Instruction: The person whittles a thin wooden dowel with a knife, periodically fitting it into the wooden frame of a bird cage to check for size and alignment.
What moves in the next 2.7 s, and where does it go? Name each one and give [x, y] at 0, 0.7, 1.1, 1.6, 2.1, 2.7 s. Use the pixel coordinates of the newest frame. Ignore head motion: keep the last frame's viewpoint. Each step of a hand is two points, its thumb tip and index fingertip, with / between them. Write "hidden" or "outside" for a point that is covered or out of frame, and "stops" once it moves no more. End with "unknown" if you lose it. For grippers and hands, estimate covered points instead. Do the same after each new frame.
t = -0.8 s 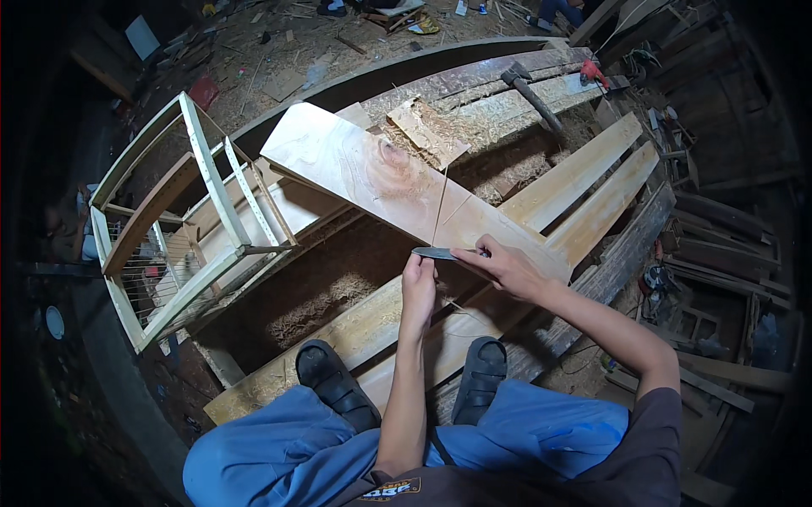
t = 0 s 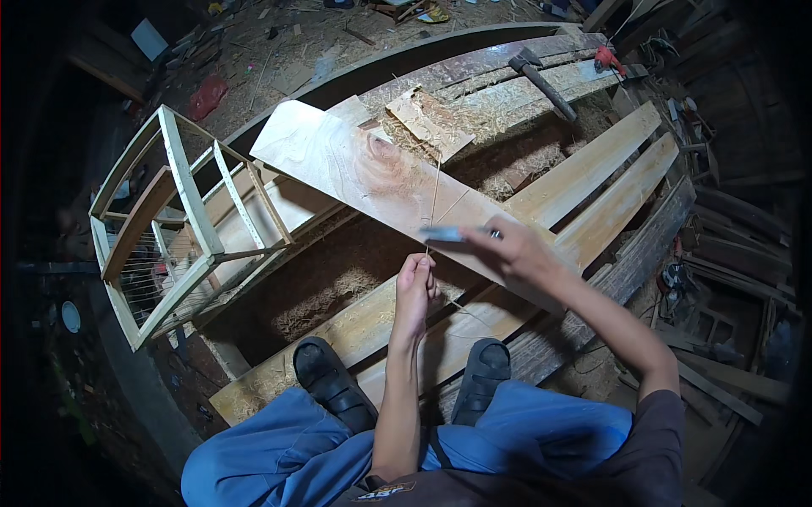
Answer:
steel-bladed knife: [459, 234] [459, 237] [448, 244] [462, 228] [469, 210] [478, 207]
right hand: [492, 245]/[462, 232] [493, 243]/[462, 227] [489, 246]/[456, 234] [496, 245]/[461, 229] [498, 227]/[465, 211] [495, 227]/[470, 211]

